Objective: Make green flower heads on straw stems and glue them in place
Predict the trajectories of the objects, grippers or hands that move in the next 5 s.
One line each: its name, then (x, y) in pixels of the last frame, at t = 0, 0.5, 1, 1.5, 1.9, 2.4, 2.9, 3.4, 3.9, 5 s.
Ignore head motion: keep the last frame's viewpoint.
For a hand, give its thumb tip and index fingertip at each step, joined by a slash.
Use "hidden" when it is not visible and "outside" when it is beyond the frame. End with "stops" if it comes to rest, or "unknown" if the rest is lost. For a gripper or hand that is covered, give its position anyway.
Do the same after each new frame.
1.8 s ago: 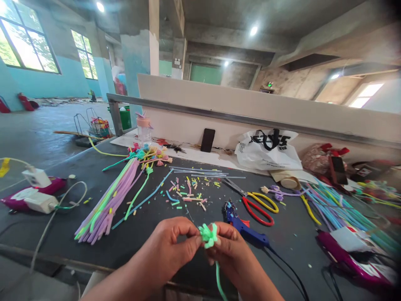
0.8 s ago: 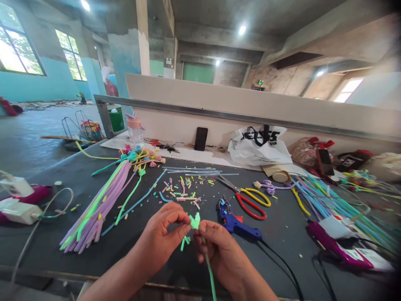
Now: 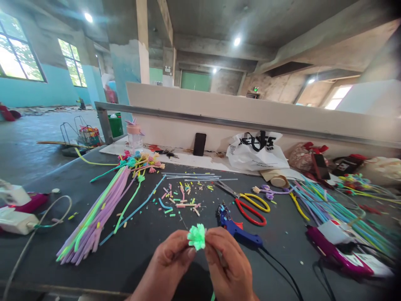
green pipe-cleaner flower with stem: (197, 237) (184, 223) (184, 216) (196, 237) (193, 238) (192, 233) (197, 226) (204, 206) (197, 205) (201, 208)
left hand: (196, 247)/(204, 245) (193, 234)/(195, 230) (188, 226)/(193, 225) (199, 243)/(202, 255) (197, 244)/(198, 257) (194, 240)/(196, 256) (193, 233)/(194, 247) (208, 214)/(208, 223) (201, 214)/(203, 217) (203, 214)/(201, 222)
right hand: (207, 245)/(201, 243) (196, 250)/(190, 227) (197, 251)/(188, 231) (204, 237)/(197, 223) (200, 237)/(191, 230) (212, 228)/(209, 209) (213, 231)/(207, 218) (216, 215)/(214, 206) (198, 225)/(196, 236) (195, 225)/(197, 239)

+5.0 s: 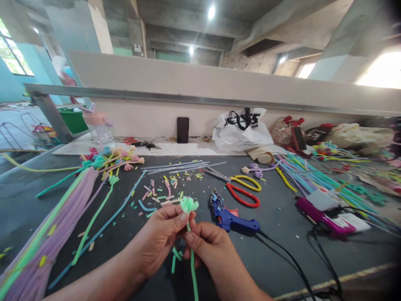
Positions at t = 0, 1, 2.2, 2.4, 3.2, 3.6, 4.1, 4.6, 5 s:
green pipe-cleaner flower with stem: (189, 206) (173, 190) (176, 193) (178, 196) (164, 179) (171, 185) (170, 184) (176, 188) (178, 190)
blue hot glue gun: (228, 218) (228, 218) (228, 218) (228, 218) (228, 218) (220, 218) (234, 208) (209, 241) (209, 241)
short green pipe-cleaner piece: (174, 264) (174, 264) (174, 257) (185, 283) stops
left hand: (192, 215)/(191, 224) (171, 199)/(166, 206) (173, 202)/(171, 208) (175, 206)/(171, 215) (162, 186)/(162, 189) (170, 193)/(170, 197) (172, 191)/(166, 201) (174, 194)/(170, 206) (175, 196)/(170, 208)
right hand: (182, 231)/(187, 246) (204, 236)/(203, 241) (184, 248)/(181, 260) (192, 228)/(192, 222) (230, 198)/(215, 178) (246, 232)/(225, 201) (238, 219)/(230, 194) (215, 235)/(206, 231) (215, 234)/(206, 231)

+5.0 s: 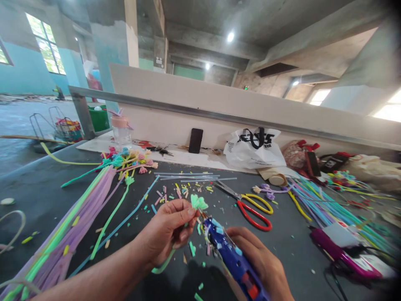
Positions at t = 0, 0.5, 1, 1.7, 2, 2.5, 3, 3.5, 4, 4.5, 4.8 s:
green pipe-cleaner flower with stem: (199, 203) (199, 204) (198, 203) (197, 203) (196, 202) (196, 204) (192, 203) (195, 205) (199, 210) (204, 221) (204, 221)
blue hot glue gun: (233, 260) (232, 260) (231, 259) (232, 258) (234, 256) (232, 256) (244, 232) (274, 254) stops
short green pipe-cleaner piece: (198, 298) (198, 298) (198, 298) (198, 298) (198, 298) (198, 298) (198, 298) outside (217, 260) (211, 223) (211, 225)
left hand: (196, 209)/(190, 220) (198, 209)/(190, 223) (197, 208)/(190, 221) (198, 208)/(190, 220) (197, 207)/(189, 220) (196, 208)/(191, 219) (192, 208)/(190, 214) (194, 212)/(191, 218) (198, 216)/(194, 224) (203, 226)/(200, 234) (203, 228)/(199, 235)
right hand: (231, 254)/(223, 249) (232, 256)/(223, 253) (232, 253)/(223, 254) (228, 254)/(223, 252) (229, 253)/(225, 253) (229, 257)/(226, 253) (254, 240)/(245, 227) (213, 295)/(210, 298) (228, 264)/(223, 273) (222, 224)/(215, 229) (221, 227)/(214, 235)

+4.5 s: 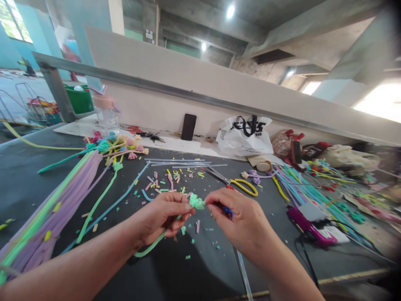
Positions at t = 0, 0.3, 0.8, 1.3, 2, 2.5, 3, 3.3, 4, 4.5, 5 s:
green pipe-cleaner flower with stem: (195, 201) (195, 202) (196, 203) (196, 208) (196, 210) (196, 211) (198, 210) (199, 214) (201, 218) (196, 211) (195, 211)
short green pipe-cleaner piece: (202, 203) (202, 205) hidden hidden hidden hidden hidden (122, 233) stops
left hand: (194, 207)/(191, 214) (195, 208)/(190, 214) (195, 208)/(188, 217) (198, 215)/(189, 221) (197, 219)/(190, 225) (198, 218)/(191, 226) (199, 214)/(192, 226) (198, 218)/(190, 231) (196, 223)/(187, 236) (193, 218)/(190, 231) (191, 217)/(188, 228)
right hand: (212, 204)/(206, 208) (211, 207)/(204, 214) (209, 210)/(202, 216) (210, 215)/(203, 222) (215, 220)/(203, 225) (210, 216)/(202, 224) (209, 208)/(203, 214) (210, 213)/(205, 216) (208, 215)/(204, 219) (205, 215)/(202, 217) (204, 213)/(202, 218)

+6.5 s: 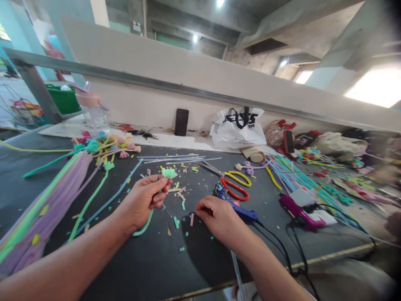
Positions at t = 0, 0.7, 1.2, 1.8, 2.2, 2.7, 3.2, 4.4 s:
green pipe-cleaner flower with stem: (169, 174) (144, 155) (155, 160) (186, 193) (190, 201) (191, 203) (188, 200) (176, 178)
blue hot glue gun: (234, 207) (234, 207) (234, 207) (234, 207) (234, 207) (234, 207) (234, 207) (226, 197)
short green pipe-cleaner piece: hidden hidden hidden (205, 204) (200, 207) (196, 203) (199, 200) (193, 211)
left hand: (172, 180)/(171, 187) (150, 159)/(150, 164) (158, 166)/(160, 174) (186, 196)/(180, 207) (189, 205)/(182, 214) (191, 205)/(183, 218) (188, 202)/(184, 212) (176, 183)/(175, 194)
right hand: (200, 210)/(195, 214) (181, 204)/(172, 208) unknown

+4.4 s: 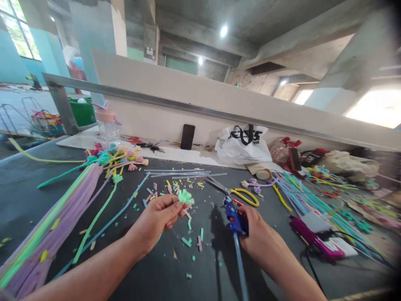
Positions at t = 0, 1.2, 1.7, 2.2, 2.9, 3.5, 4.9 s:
green pipe-cleaner flower with stem: (185, 197) (188, 200) (188, 201) (183, 199) (185, 203) (186, 202) (192, 210)
blue hot glue gun: (234, 218) (225, 244) (220, 244) (245, 245) (228, 245) (224, 241) hidden
left hand: (185, 202)/(183, 214) (188, 203)/(186, 215) (187, 204)/(185, 217) (181, 206)/(177, 215) (181, 212)/(178, 217) (183, 210)/(179, 216) (189, 215)/(185, 222)
right hand: (246, 233)/(238, 211) (218, 247)/(219, 247) (216, 248)/(215, 246) (218, 242)/(220, 249) (209, 241)/(212, 253) (208, 240)/(213, 250) unknown

